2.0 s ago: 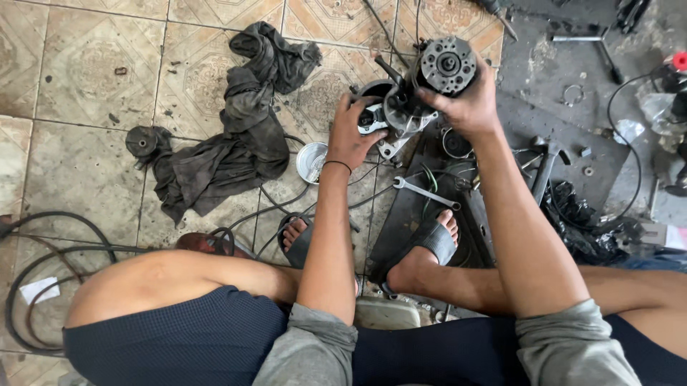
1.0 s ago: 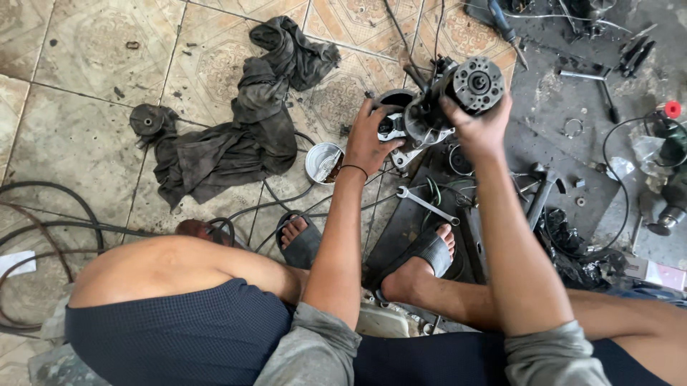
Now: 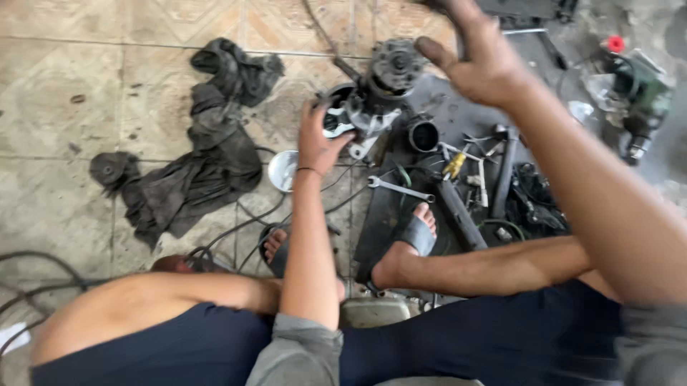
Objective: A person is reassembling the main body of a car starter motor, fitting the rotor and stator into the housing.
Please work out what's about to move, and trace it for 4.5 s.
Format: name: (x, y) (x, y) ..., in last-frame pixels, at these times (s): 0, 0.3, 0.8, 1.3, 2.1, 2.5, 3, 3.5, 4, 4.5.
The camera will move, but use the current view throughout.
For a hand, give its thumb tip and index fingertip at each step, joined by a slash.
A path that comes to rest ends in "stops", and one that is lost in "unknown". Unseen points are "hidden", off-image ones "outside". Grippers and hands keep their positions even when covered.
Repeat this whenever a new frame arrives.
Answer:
cylindrical metal solenoid with red wire: hidden (410, 46) (410, 46) (398, 45) (391, 61) (391, 61) (392, 51) outside (659, 83) (530, 219)
gray square sheet: (427, 91) (427, 91) (427, 91) (427, 91) (427, 91) (417, 75) (438, 67) stops
left hand: (353, 134)/(331, 103) (322, 89)/(291, 64) (288, 105)/(296, 50) (288, 197)/(309, 179) (283, 196)/(302, 167) (278, 193)/(300, 170) (277, 195)/(301, 172) (372, 177)/(409, 165) (494, 199)/(563, 50) (524, 190)/(535, 133)
right hand: (420, 43)/outside (588, 105)/(581, 77) (446, 160)/(446, 152) (372, 85)/(370, 64) (425, 112)/(425, 106) (407, 82)/(422, 57) (384, 63)/(394, 53) (531, 18)/outside (597, 134)/outside (553, 285)/(537, 170)

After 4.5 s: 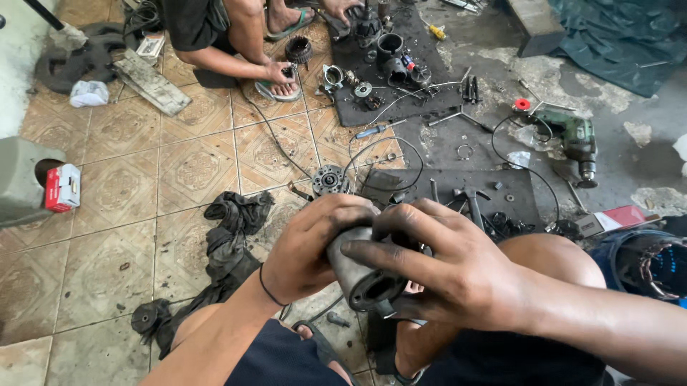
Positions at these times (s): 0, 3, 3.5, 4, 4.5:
cylindrical metal solenoid with red wire: (363, 268) hidden (154, 233) (158, 222) (249, 246)
small coil spring: hidden hidden hidden (390, 195) (360, 118)
right hand: (382, 303)/(353, 242) (398, 205)/(395, 200) (396, 210)/(388, 201) (396, 193)/(395, 186) (372, 131)/(369, 116)

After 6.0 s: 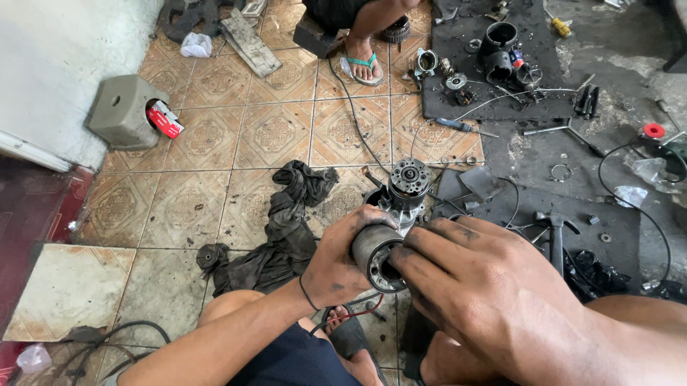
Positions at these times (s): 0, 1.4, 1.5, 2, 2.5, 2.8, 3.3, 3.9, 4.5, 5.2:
cylindrical metal solenoid with red wire: (380, 257) (364, 232) (347, 233) (345, 222) (349, 218) (355, 220) (386, 226) (405, 230) (412, 233) (413, 236)
metal solenoid plunger: hidden hidden hidden hidden hidden (509, 179) (469, 155) (438, 193) (442, 204) (444, 215)
left hand: (397, 276)/(391, 226) (387, 270)/(376, 217) (375, 270)/(366, 224) (374, 241)/(362, 203) (371, 248)/(355, 194) (374, 249)/(361, 198) (401, 263)/(400, 210) (418, 268)/(422, 210) (421, 275)/(426, 216) (422, 278)/(422, 229)
right hand: (411, 285)/(405, 274) (428, 202)/(420, 162) (456, 154)/(453, 127) (501, 210)/(485, 194) (488, 204)/(496, 201) (511, 178)/(512, 180) (505, 148)/(489, 150) (462, 171)/(454, 174) (475, 181)/(462, 183) (481, 206)/(464, 194)

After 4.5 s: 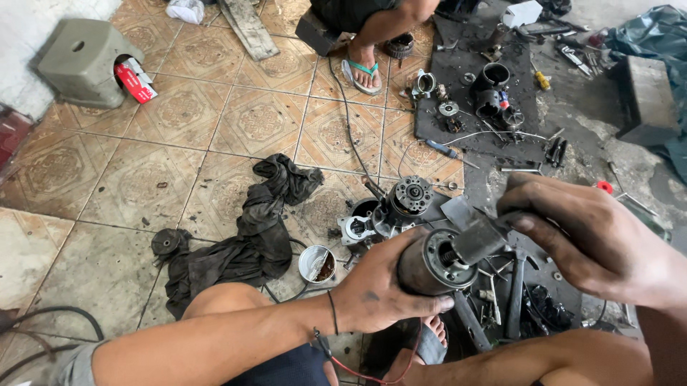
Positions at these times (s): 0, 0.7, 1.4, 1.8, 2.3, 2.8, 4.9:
cylindrical metal solenoid with red wire: (437, 263) (438, 267) (437, 281) (432, 274) (436, 262) (431, 265) (367, 283)
metal solenoid plunger: (479, 240) (476, 250) (477, 267) (463, 250) (472, 242) (468, 247) (330, 279)
left hand: (447, 310)/(448, 246) (447, 313)/(444, 259) (438, 330)/(451, 283) (436, 323)/(443, 287) (446, 316)/(441, 287) (450, 318)/(441, 287) unknown
right hand: (523, 223)/(501, 222) (520, 248)/(499, 233) (539, 275)/(494, 246) (492, 242)/(480, 224) (488, 225)/(477, 213) (483, 236)/(464, 220) (369, 323)/(415, 240)

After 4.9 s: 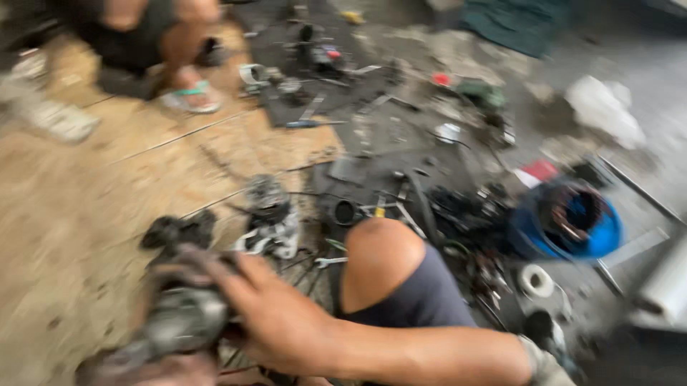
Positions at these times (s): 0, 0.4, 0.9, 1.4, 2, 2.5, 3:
cylindrical metal solenoid with red wire: (185, 318) outside (299, 380) (224, 322) (214, 320) (238, 311) (233, 311)
metal solenoid plunger: (137, 352) (211, 374) outside (205, 320) (173, 315) (203, 307) (196, 309)
right hand: (224, 338)/(194, 252) outside/(238, 307) outside/(295, 276) (247, 361)/(200, 288) (217, 357)/(189, 284) (237, 347)/(211, 278) (233, 348)/(210, 278)

